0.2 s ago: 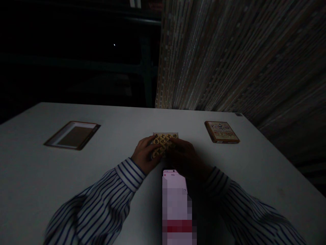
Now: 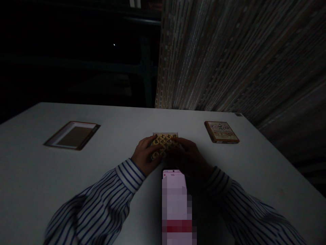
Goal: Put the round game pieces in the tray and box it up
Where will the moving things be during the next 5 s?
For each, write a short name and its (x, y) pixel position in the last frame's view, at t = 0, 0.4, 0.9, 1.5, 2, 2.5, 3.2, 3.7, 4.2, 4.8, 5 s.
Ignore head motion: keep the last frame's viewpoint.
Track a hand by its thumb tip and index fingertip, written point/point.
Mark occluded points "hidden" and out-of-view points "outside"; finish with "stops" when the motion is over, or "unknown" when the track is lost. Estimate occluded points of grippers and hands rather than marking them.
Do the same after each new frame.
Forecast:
left hand: (160, 156)/(162, 147) (164, 160)/(167, 151) (165, 161)/(169, 151) (161, 152)/(161, 144) (161, 153)/(161, 145) (161, 153)/(161, 145) (161, 153)/(161, 145) (161, 154)/(162, 145) (153, 153)/(155, 142) (154, 156)/(156, 142) (154, 155)/(156, 142)
right hand: (174, 156)/(171, 148) (175, 156)/(173, 148) (174, 157)/(173, 148) (175, 154)/(173, 146) (174, 153)/(173, 144) (173, 154)/(172, 145) (173, 153)/(171, 145) (174, 154)/(172, 145) (178, 152)/(176, 143) stops

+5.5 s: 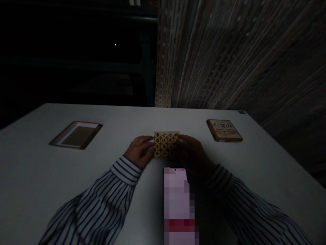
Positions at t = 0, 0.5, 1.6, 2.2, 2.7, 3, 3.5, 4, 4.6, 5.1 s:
left hand: (153, 149)/(156, 144) (153, 150)/(156, 144) (157, 161)/(155, 138) (157, 159)/(156, 140) (157, 159)/(156, 139) (157, 159)/(157, 139) (147, 142)/(147, 136) (146, 144)/(148, 138) (144, 148)/(145, 146) (109, 152)/(112, 154)
right hand: (179, 151)/(175, 143) (179, 151)/(175, 143) (180, 159)/(178, 140) (180, 159)/(178, 142) (180, 159)/(177, 142) (181, 158)/(178, 142) (189, 140)/(185, 137) (188, 147)/(183, 142) (188, 142)/(185, 138) (167, 128)/(166, 130)

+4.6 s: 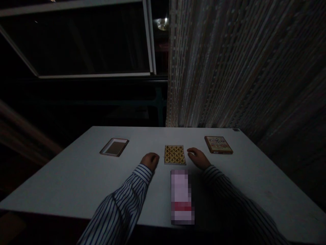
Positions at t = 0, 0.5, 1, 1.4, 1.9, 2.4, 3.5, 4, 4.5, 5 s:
Chinese chess box lid: (115, 147) (115, 147) (115, 147) (115, 147) (117, 147) (117, 147) (120, 144) (132, 140) (145, 139) (154, 139)
left hand: (157, 158)/(158, 157) (137, 158)/(138, 160) (111, 159)/(113, 158) (100, 153)/(100, 151) (102, 156)/(102, 151) (103, 155)/(103, 150) (102, 149)/(104, 146) (114, 147)/(116, 143) (129, 146)/(130, 140) (141, 146)/(140, 140)
right hand: (189, 154)/(187, 151) (173, 143)/(172, 145) (146, 144)/(145, 146) (134, 144)/(134, 143) (129, 143)/(128, 141) (126, 143)/(124, 144) (132, 137)/(131, 135) (144, 135)/(143, 132) (157, 134)/(156, 131) (167, 136)/(166, 132)

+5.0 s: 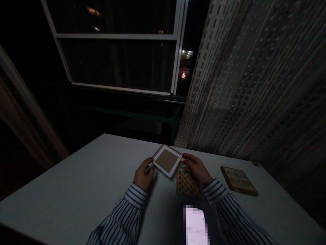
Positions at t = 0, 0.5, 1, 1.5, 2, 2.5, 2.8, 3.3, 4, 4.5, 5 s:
Chinese chess box lid: (168, 161) (177, 162) (180, 161) (181, 162) (179, 161) (180, 160) (180, 161) (180, 160) (179, 162) (176, 159) (179, 161)
left hand: (153, 167)/(153, 159) (164, 169)/(164, 161) (168, 168)/(167, 159) (169, 168)/(167, 160) (168, 168)/(165, 162) (167, 168)/(163, 162) (167, 168)/(164, 162) (167, 168)/(164, 163) (168, 169)/(165, 164) stops
right hand: (184, 160)/(182, 155) (195, 162)/(192, 158) (197, 160)/(195, 156) (199, 161)/(196, 155) (198, 163)/(193, 155) stops

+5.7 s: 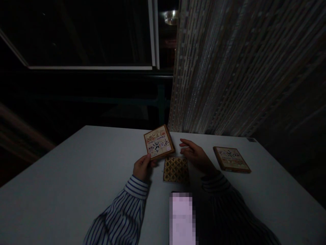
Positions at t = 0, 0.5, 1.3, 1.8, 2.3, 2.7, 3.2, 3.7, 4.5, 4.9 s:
Chinese chess box lid: (159, 142) (159, 143) (170, 150) (176, 154) (177, 154) (177, 157) (179, 161) (178, 162) (177, 167) (176, 164)
left hand: (151, 154)/(154, 156) (151, 154)/(153, 157) (158, 158)/(161, 158) (163, 162)/(165, 162) (164, 163)/(165, 163) (166, 164)/(166, 169) (167, 166)/(167, 173) (159, 161)/(160, 157) stops
right hand: (182, 150)/(179, 141) (180, 152)/(178, 142) (189, 165)/(189, 154) (191, 172)/(189, 161) (192, 172)/(190, 161) (193, 171)/(191, 161) (197, 168)/(193, 162) (199, 170)/(195, 162) (198, 173)/(194, 164) (200, 171)/(198, 161)

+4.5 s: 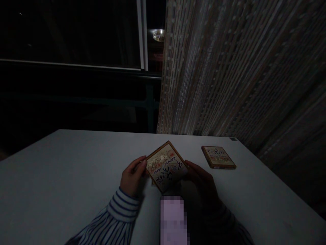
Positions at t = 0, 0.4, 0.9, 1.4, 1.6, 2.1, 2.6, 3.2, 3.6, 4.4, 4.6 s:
Chinese chess box lid: (167, 167) (166, 164) (163, 157) (166, 152) (169, 153) (171, 156) (166, 166) (167, 168) (166, 160) (168, 155) (168, 155)
left hand: (147, 162)/(146, 157) (146, 162)/(146, 158) (145, 160)/(144, 158) (151, 164)/(148, 162) (154, 165)/(151, 163) (156, 167)/(155, 165) (145, 162)/(143, 154) (150, 164)/(148, 160) (147, 162)/(145, 161) (151, 165)/(148, 161) (154, 166)/(149, 162)
right hand: (189, 170)/(184, 162) (191, 169)/(188, 159) (187, 171)/(182, 164) (183, 173)/(180, 162) (183, 172)/(181, 161) (188, 168)/(183, 160) (188, 171)/(182, 162) (189, 170)/(184, 162) (189, 171)/(187, 159) (181, 177)/(183, 159) (183, 176)/(184, 159)

